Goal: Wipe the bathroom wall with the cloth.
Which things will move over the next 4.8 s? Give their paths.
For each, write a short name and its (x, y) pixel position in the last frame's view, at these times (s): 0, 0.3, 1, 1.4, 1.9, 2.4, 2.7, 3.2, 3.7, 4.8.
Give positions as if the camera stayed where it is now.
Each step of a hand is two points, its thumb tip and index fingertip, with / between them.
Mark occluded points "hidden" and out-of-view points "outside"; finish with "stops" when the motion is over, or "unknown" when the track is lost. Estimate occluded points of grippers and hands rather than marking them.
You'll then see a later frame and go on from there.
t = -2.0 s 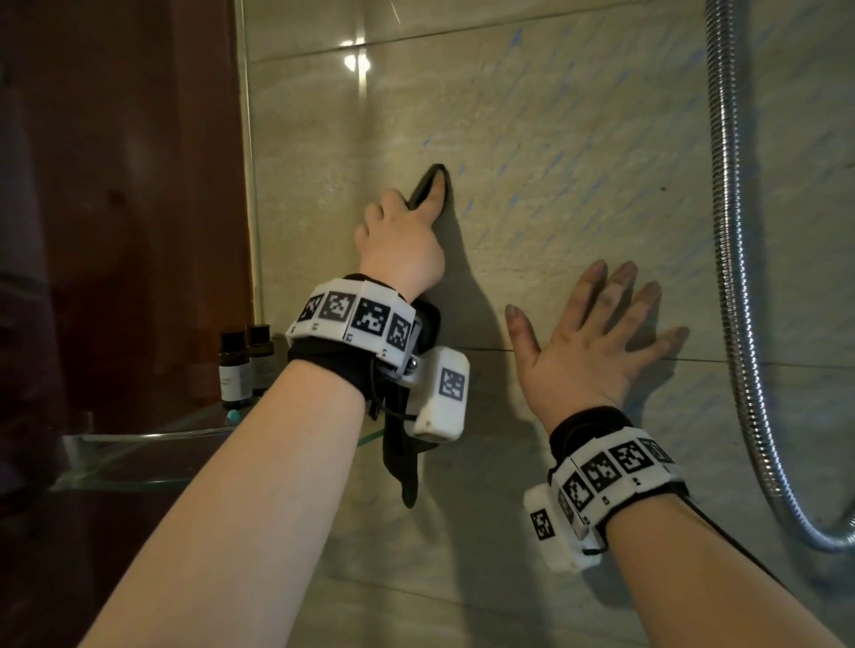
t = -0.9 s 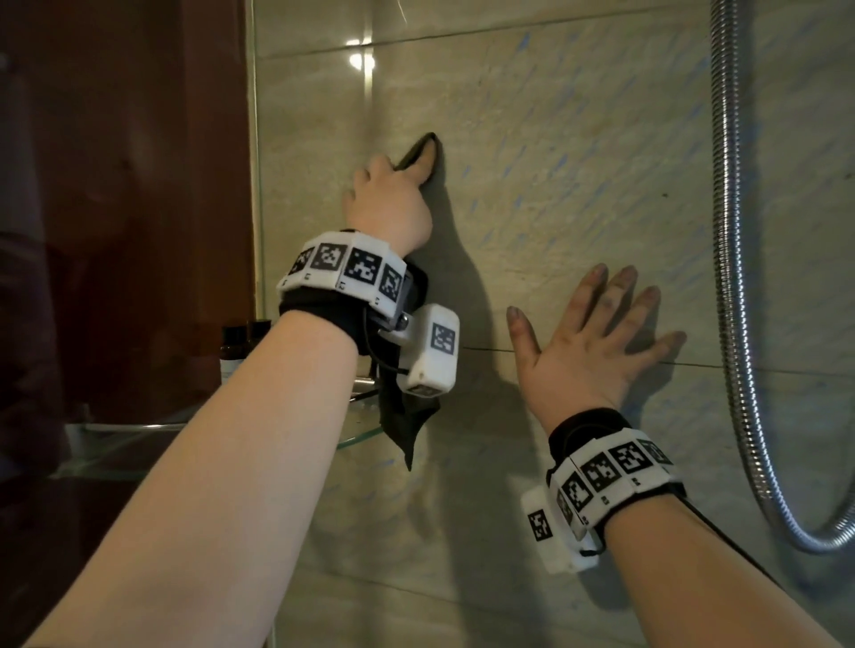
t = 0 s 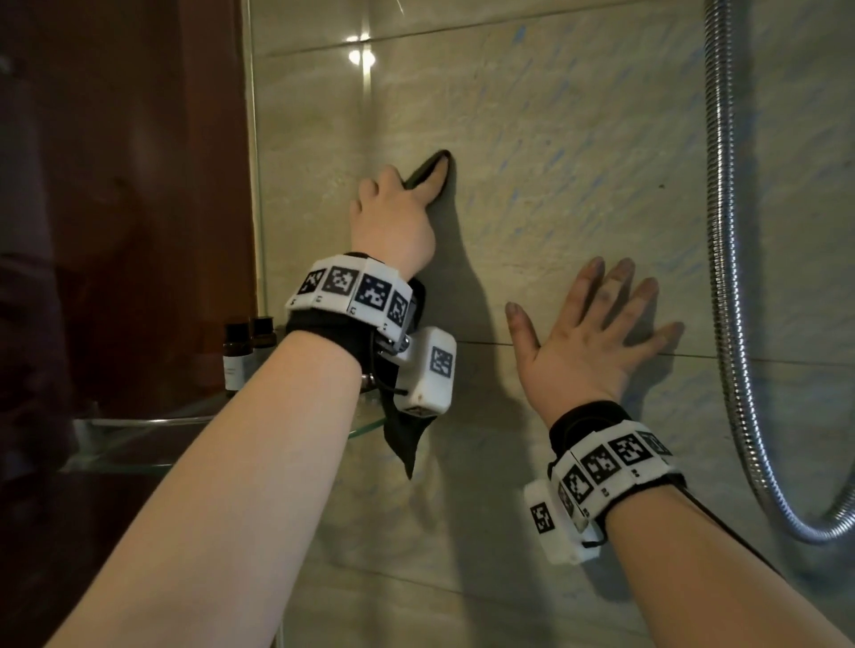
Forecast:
dark green cloth: (415, 302) (415, 326) (431, 327) (428, 339) (423, 350) (429, 364) (444, 381) (436, 353) (432, 356) (457, 374)
left hand: (404, 220)/(440, 156) (403, 252)/(425, 184) (425, 248)/(458, 184) (421, 259)/(456, 195) (412, 268)/(446, 206) (415, 288)/(423, 217) (447, 301)/(487, 236) (433, 273)/(471, 208) (420, 280)/(449, 215) (445, 271)/(488, 211)
right hand: (521, 298)/(605, 263) (519, 300)/(605, 263) (520, 300)/(606, 263) (520, 300)/(604, 263) (519, 302)/(603, 263) (519, 302)/(604, 263) (520, 302)/(604, 263) (520, 303)/(603, 262) (529, 307)/(600, 261) (539, 317)/(590, 260)

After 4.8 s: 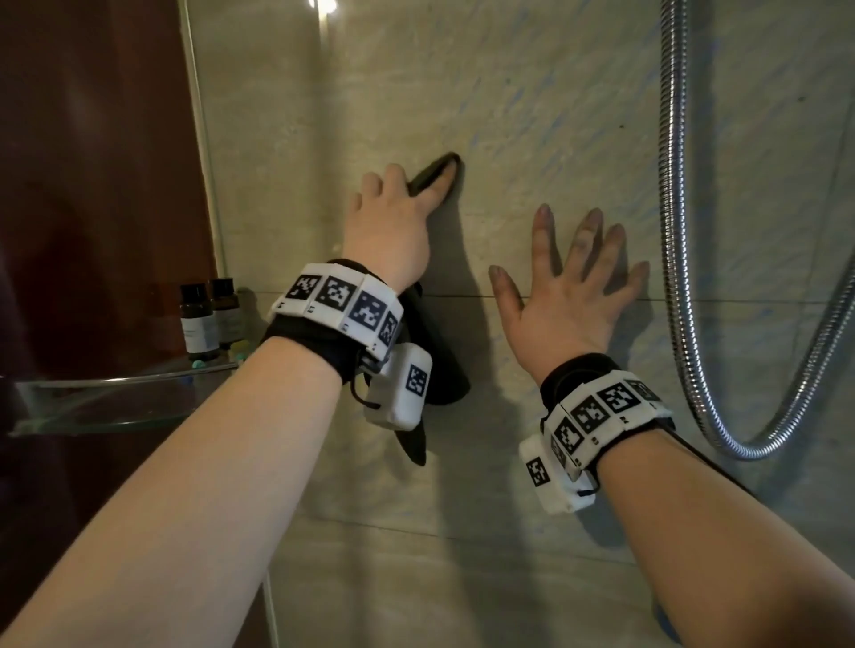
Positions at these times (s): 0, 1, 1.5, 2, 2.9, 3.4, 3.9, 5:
dark green cloth: (422, 327) (397, 406) (394, 430) (429, 349) (427, 317) (423, 300) (441, 296) (425, 304)
left hand: (406, 222)/(448, 157) (467, 215)/(521, 155) (474, 229)/(535, 183) (449, 248)/(518, 215) (419, 214)/(421, 134) (415, 199)/(466, 132) (431, 191)/(472, 121) (417, 209)/(451, 135)
right hand: (501, 266)/(551, 206) (509, 271)/(564, 216) (507, 269)/(564, 220) stops

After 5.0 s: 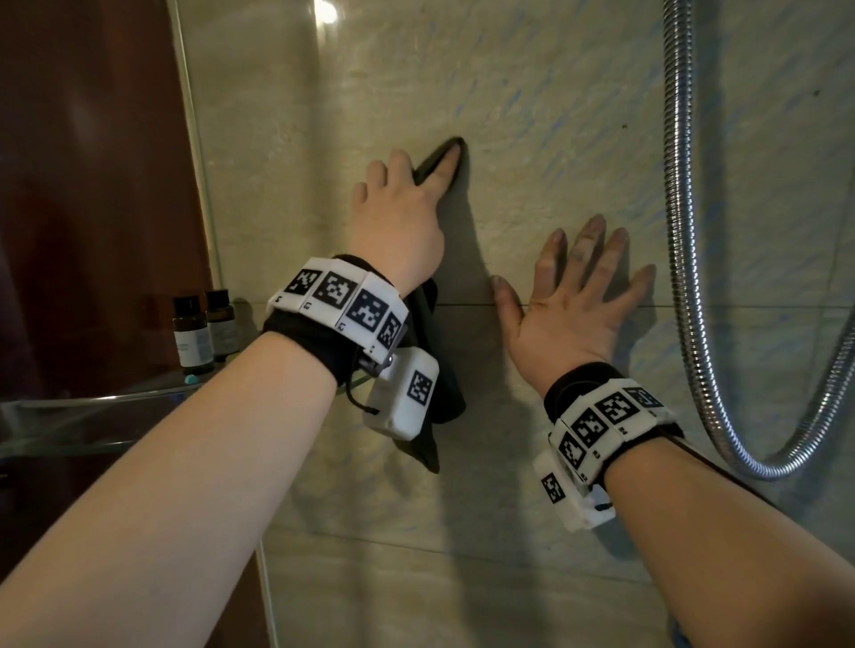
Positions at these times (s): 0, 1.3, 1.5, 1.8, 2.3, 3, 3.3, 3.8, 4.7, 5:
dark green cloth: (423, 314) (419, 282) (429, 273) (421, 292) (445, 298) (433, 268) (420, 269) (433, 270) (409, 259) (417, 243)
left hand: (413, 216)/(447, 140) (404, 175)/(397, 89) (425, 173)/(432, 87) (416, 186)/(468, 115) (441, 187)/(432, 98) (427, 167)/(467, 89) (411, 173)/(424, 86) (422, 172)/(467, 93) outside/(472, 93) (394, 89)/(426, 68)
right hand: (504, 275)/(564, 229) (506, 273)/(566, 227) (507, 278)/(567, 228) (504, 275)/(563, 232) (506, 276)/(566, 229) (506, 275)/(565, 227) (504, 274)/(564, 228) (505, 276)/(567, 226) (425, 108)/(431, 124) (471, 122)/(457, 126)

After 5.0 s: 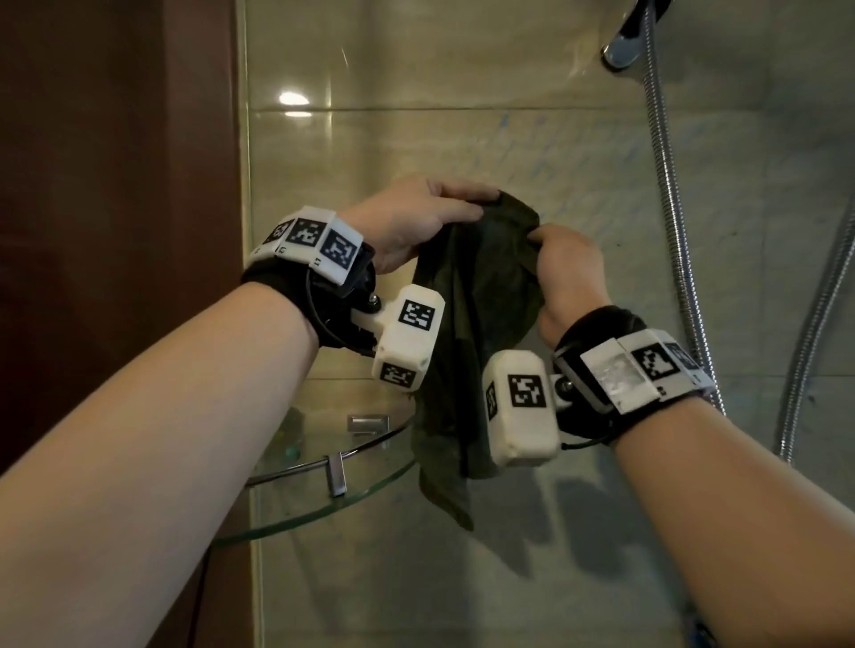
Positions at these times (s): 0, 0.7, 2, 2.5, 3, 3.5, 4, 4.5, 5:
dark green cloth: (474, 327) (506, 334) (502, 347) (497, 337) (489, 302) (479, 316) (465, 326) (470, 303) (463, 360)
left hand: (476, 212)/(494, 198) (464, 234)/(461, 210) (396, 182)/(378, 137) (396, 182)/(378, 137) (391, 186)/(376, 139) stops
right hand: (524, 237)/(505, 238) (523, 208)/(496, 222) (477, 263)/(470, 226) (470, 258)/(475, 235) (459, 217)/(448, 177) (450, 230)/(439, 199) (445, 245)/(468, 201) (449, 219)/(465, 170) (441, 274)/(461, 226)

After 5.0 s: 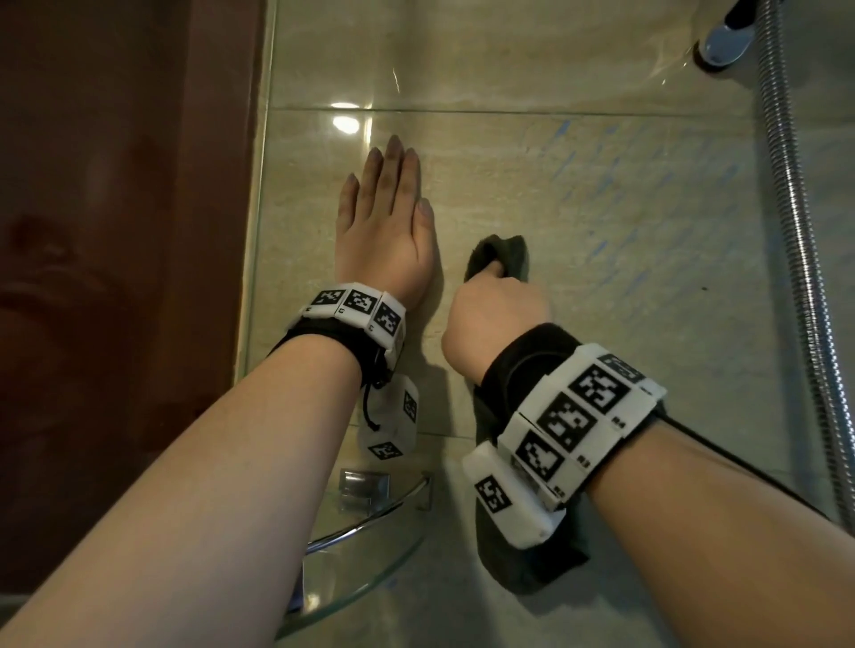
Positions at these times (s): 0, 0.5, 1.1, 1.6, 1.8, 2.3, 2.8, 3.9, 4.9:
dark green cloth: (488, 417) (597, 534) (575, 343) (569, 443) (575, 431) (552, 397) (541, 418) (569, 497) (561, 487)
left hand: (418, 199)/(404, 145) (430, 195)/(413, 155) (469, 165)/(457, 108) stops
right hand: (470, 308)/(500, 250) (521, 294)/(549, 232) (542, 232)/(521, 191) (504, 206)/(508, 211) (501, 189)/(504, 172) (518, 174)/(540, 193) (509, 174)/(529, 151) (505, 252)/(520, 205) (525, 237)/(548, 192)

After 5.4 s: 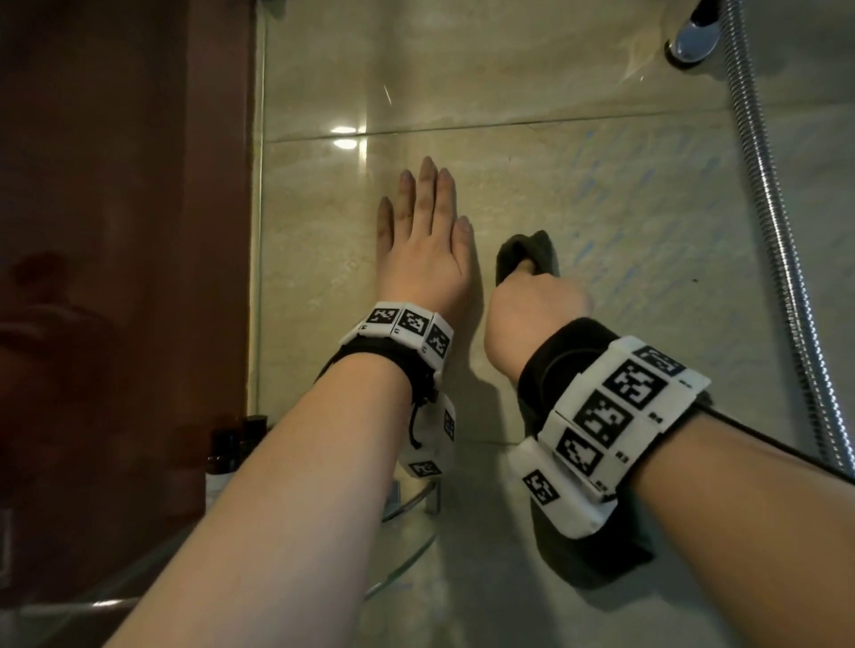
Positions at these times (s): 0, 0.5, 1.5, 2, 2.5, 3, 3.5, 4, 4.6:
dark green cloth: (585, 550) (590, 574) (578, 582) (604, 574) (625, 608) outside outside outside outside
left hand: (459, 220)/(442, 169) (457, 238)/(439, 186) (456, 239)/(440, 187) (455, 238)/(439, 187) (467, 257)/(440, 209) (468, 262)/(440, 212) (464, 261)/(438, 212) (466, 273)/(438, 227) (467, 275)/(437, 227)
right hand: (506, 306)/(525, 253) (516, 324)/(552, 263) (501, 325)/(524, 277) (546, 321)/(576, 270) (549, 339)/(554, 294) (549, 387)/(580, 328) (582, 383)/(603, 323) (590, 390)/(614, 325) (561, 400)/(590, 335)

